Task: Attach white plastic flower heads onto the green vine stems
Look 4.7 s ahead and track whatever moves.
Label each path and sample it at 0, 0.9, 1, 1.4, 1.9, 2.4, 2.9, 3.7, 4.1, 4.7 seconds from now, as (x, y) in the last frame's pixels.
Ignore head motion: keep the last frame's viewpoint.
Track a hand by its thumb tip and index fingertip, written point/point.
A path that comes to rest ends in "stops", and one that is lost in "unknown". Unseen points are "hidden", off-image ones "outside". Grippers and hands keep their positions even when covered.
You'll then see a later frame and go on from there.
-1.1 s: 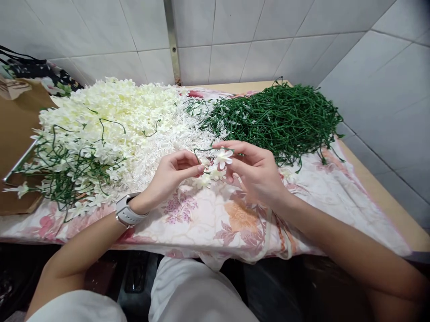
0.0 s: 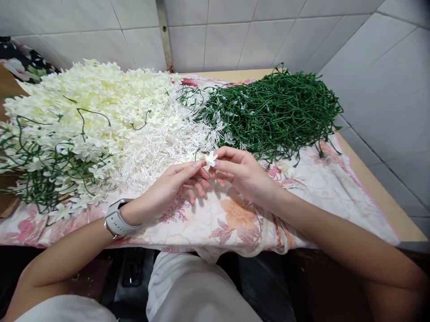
thin green vine stem: (197, 156) (194, 182) (187, 177) (182, 177) (184, 179) (185, 187) (186, 175) (183, 187) stops
white plastic flower head: (211, 160) (213, 164) (218, 156) (215, 162) (213, 165) (208, 167) (207, 168) (205, 170) (205, 170) (204, 173)
left hand: (203, 162)/(210, 179) (204, 168)/(203, 180) (198, 163)/(198, 175) (191, 161)/(192, 173) (196, 165)/(199, 172) (201, 169)/(201, 167) (201, 170)/(202, 168) (201, 171)/(199, 166) (202, 172)/(198, 165) (196, 175)/(194, 171)
right hand: (211, 163)/(213, 163) (218, 165)/(217, 163) (220, 161)/(221, 159) (220, 163)/(220, 163) (222, 165)/(220, 168) (219, 166)/(215, 168) (217, 166)/(213, 171) (214, 169)/(212, 172) (215, 168)/(213, 174) (212, 173)/(210, 178)

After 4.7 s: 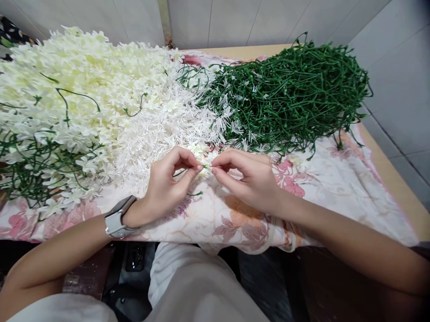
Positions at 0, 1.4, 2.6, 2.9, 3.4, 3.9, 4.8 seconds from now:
thin green vine stem: (185, 182) (187, 185) (203, 202) (202, 209) (199, 204) (185, 189) (185, 189)
white plastic flower head: (208, 167) (205, 171) (220, 191) (220, 189) stops
white plastic flower head: hidden hidden (215, 157) (223, 146) (227, 141) (220, 155) (210, 161)
left hand: (198, 169)/(196, 165) (201, 171)/(183, 182) (213, 191)/(217, 190) (211, 192)/(222, 188) (212, 190)/(218, 186) (206, 167)/(205, 154) (207, 167)/(206, 154)
right hand: (217, 167)/(215, 173) (209, 171)/(208, 172) (219, 155)/(221, 155) (229, 139)/(228, 147) (230, 135)/(237, 140) (227, 147)/(229, 151) (224, 159)/(223, 161)

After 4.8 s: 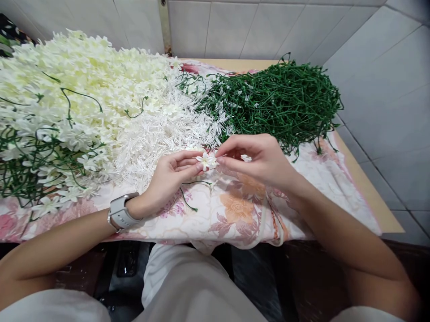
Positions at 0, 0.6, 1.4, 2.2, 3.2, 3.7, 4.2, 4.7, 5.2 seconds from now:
thin green vine stem: (184, 187) (184, 187) (184, 187) (190, 200) (198, 166) (197, 178) (197, 153) stops
white plastic flower head: (214, 186) (214, 186) (214, 186) (214, 185) hidden hidden (213, 142) (213, 139) (209, 143)
white plastic flower head: (208, 161) (209, 163) (208, 166) (217, 155) (212, 162) (211, 163) (212, 168) (211, 168) (204, 166)
left hand: (205, 166)/(204, 155) (207, 168)/(206, 157) (207, 169)/(205, 165) (197, 215)/(202, 210) (205, 168)/(201, 164) (205, 173)/(205, 164) (201, 177)/(205, 167) (202, 176)/(208, 170) (200, 169)/(204, 162)
right hand: (221, 159)/(219, 160) (218, 162)/(217, 167) (215, 167)/(214, 171) (219, 157)/(222, 155) (219, 165)/(219, 167) (220, 168)/(218, 172) (226, 172)/(219, 182) (224, 172)/(217, 180) (211, 168)/(209, 170)

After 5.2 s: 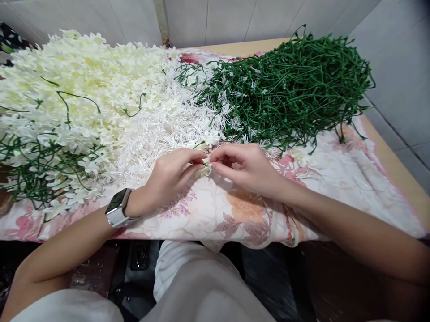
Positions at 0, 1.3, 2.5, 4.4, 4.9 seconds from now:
thin green vine stem: (196, 148) (189, 147) (185, 148) hidden (99, 117)
white plastic flower head: (211, 139) (201, 140) (199, 141) hidden hidden
left hand: (202, 167)/(206, 159) (204, 165)/(201, 164) (198, 165)/(196, 173) (133, 110)/(120, 81) (168, 135)/(173, 131)

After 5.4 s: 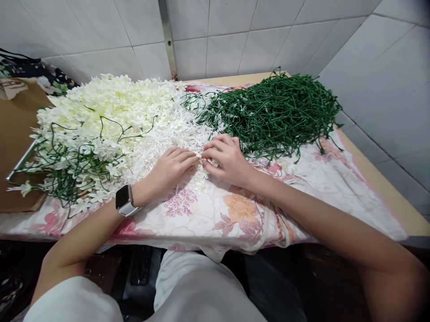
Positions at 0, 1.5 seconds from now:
left hand: (196, 168)/(201, 161) (192, 166)/(192, 154)
right hand: (207, 160)/(204, 161) (208, 151)/(203, 153)

